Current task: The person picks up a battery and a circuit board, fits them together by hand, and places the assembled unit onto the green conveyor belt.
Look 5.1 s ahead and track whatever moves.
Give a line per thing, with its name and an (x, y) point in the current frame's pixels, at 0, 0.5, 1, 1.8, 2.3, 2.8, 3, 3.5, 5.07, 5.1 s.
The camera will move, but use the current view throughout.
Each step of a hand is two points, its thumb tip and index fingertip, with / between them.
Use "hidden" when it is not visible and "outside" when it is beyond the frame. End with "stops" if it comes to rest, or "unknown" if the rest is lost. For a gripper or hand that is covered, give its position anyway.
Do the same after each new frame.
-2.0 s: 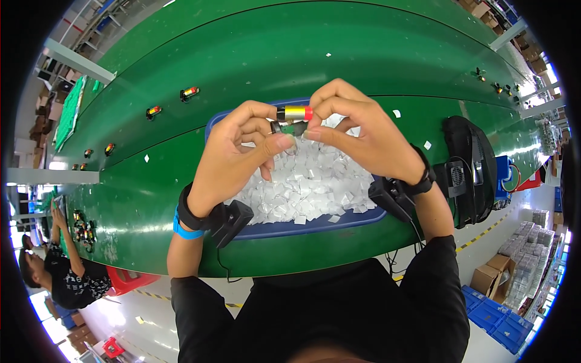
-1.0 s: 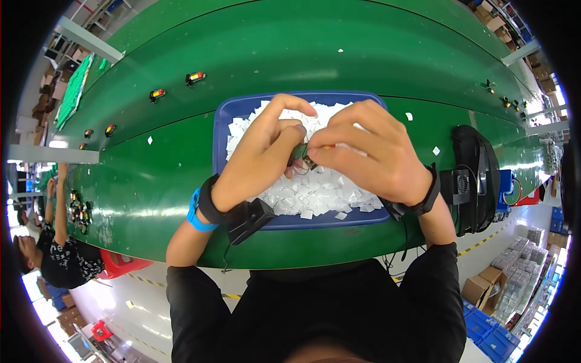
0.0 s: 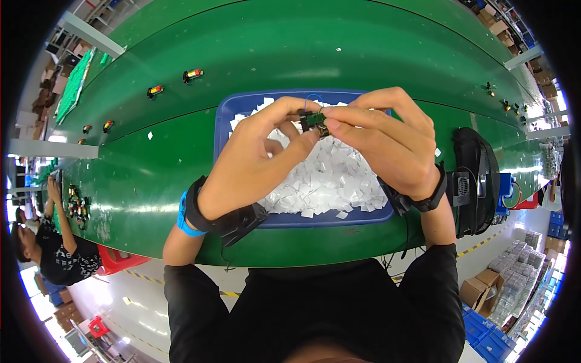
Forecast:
battery and circuit board assembly: (318, 125) (321, 128) (312, 126) (312, 117) (314, 142) (313, 150) (313, 153) (318, 153) (218, 63) (218, 63)
battery and circuit board assembly: (488, 89) (488, 89) (488, 89) (488, 89) (488, 89) (488, 89) (488, 89) (488, 89) (478, 80) (475, 72)
left hand: (316, 142)/(318, 115) (324, 145)/(320, 117) (317, 139)/(314, 99) (314, 132)/(318, 105) (311, 144)/(323, 134) (313, 144)/(327, 148) (320, 151)/(325, 149) (322, 148)/(321, 152) (221, 71)/(228, 69) (224, 73)/(231, 71)
right hand: (344, 126)/(336, 119) (343, 138)/(342, 131) (340, 140)/(349, 120) (345, 127)/(353, 110) (332, 155)/(335, 125) (327, 169)/(336, 142) (322, 172)/(330, 140) (322, 180)/(324, 140) (480, 78)/(482, 73) (477, 73)/(480, 68)

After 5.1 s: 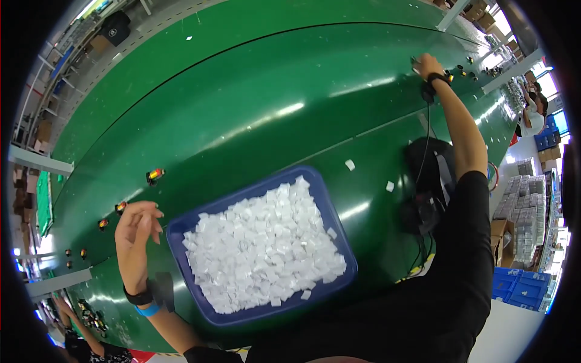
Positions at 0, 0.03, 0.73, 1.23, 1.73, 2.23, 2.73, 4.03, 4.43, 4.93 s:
battery and circuit board assembly: (416, 64) (409, 58) (229, 248) (232, 244) (229, 234) (237, 243) (247, 241) (247, 253) (246, 254) (247, 258)
left hand: (149, 217)/(155, 207) (152, 220)/(158, 210) (229, 257)/(220, 244) (217, 244)/(239, 242) (232, 255)/(222, 233) (229, 261)/(225, 235) (242, 264)/(236, 245) (242, 276)/(239, 265) (243, 277)/(230, 258) (247, 278)/(229, 260)
right hand: (417, 63)/(417, 56) (412, 60)/(413, 53) (253, 244)/(241, 240) (266, 249)/(259, 248) (257, 238)/(255, 235) (259, 236)/(243, 218) (258, 238)/(240, 224) (249, 251)/(234, 239) (248, 255)/(233, 241) (248, 258)/(234, 248)

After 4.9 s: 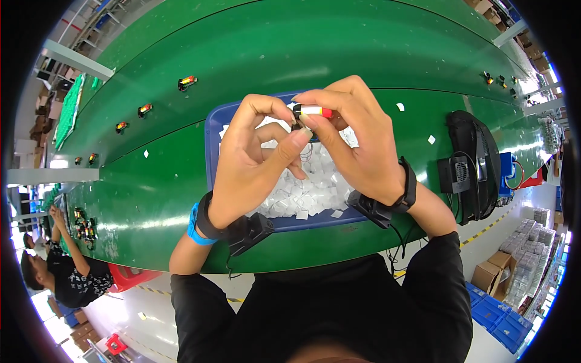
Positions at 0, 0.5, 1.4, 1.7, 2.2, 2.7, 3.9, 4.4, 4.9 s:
battery and circuit board assembly: (310, 118) (314, 121) (309, 122) (308, 122) (313, 123) (312, 140) (301, 132) (310, 133) (307, 142)
left hand: (305, 136)/(291, 116) (297, 128)/(286, 106) (297, 130)/(289, 114) (300, 133)/(289, 115) (303, 140)/(295, 112) (296, 132)/(305, 156) (286, 134)/(280, 118) (301, 152)/(300, 135) (281, 128)/(295, 134)
right hand: (310, 120)/(303, 100) (320, 123)/(311, 106) (319, 124)/(309, 107) (318, 127)/(312, 106) (321, 118)/(321, 101) (318, 147)/(317, 121) (313, 145)/(308, 119) (329, 138)/(318, 123) (332, 145)/(320, 139)

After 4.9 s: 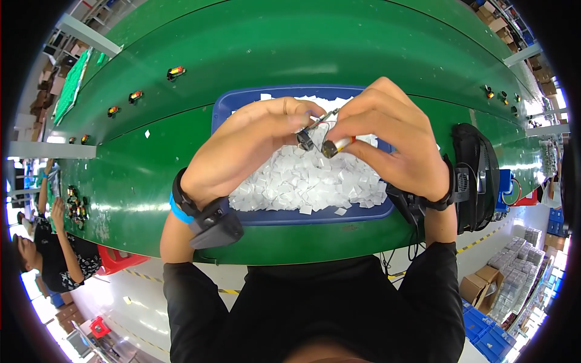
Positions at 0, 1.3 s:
battery and circuit board assembly: (326, 135) (312, 146)
right hand: (349, 141)/(341, 133) (343, 154)/(331, 147)

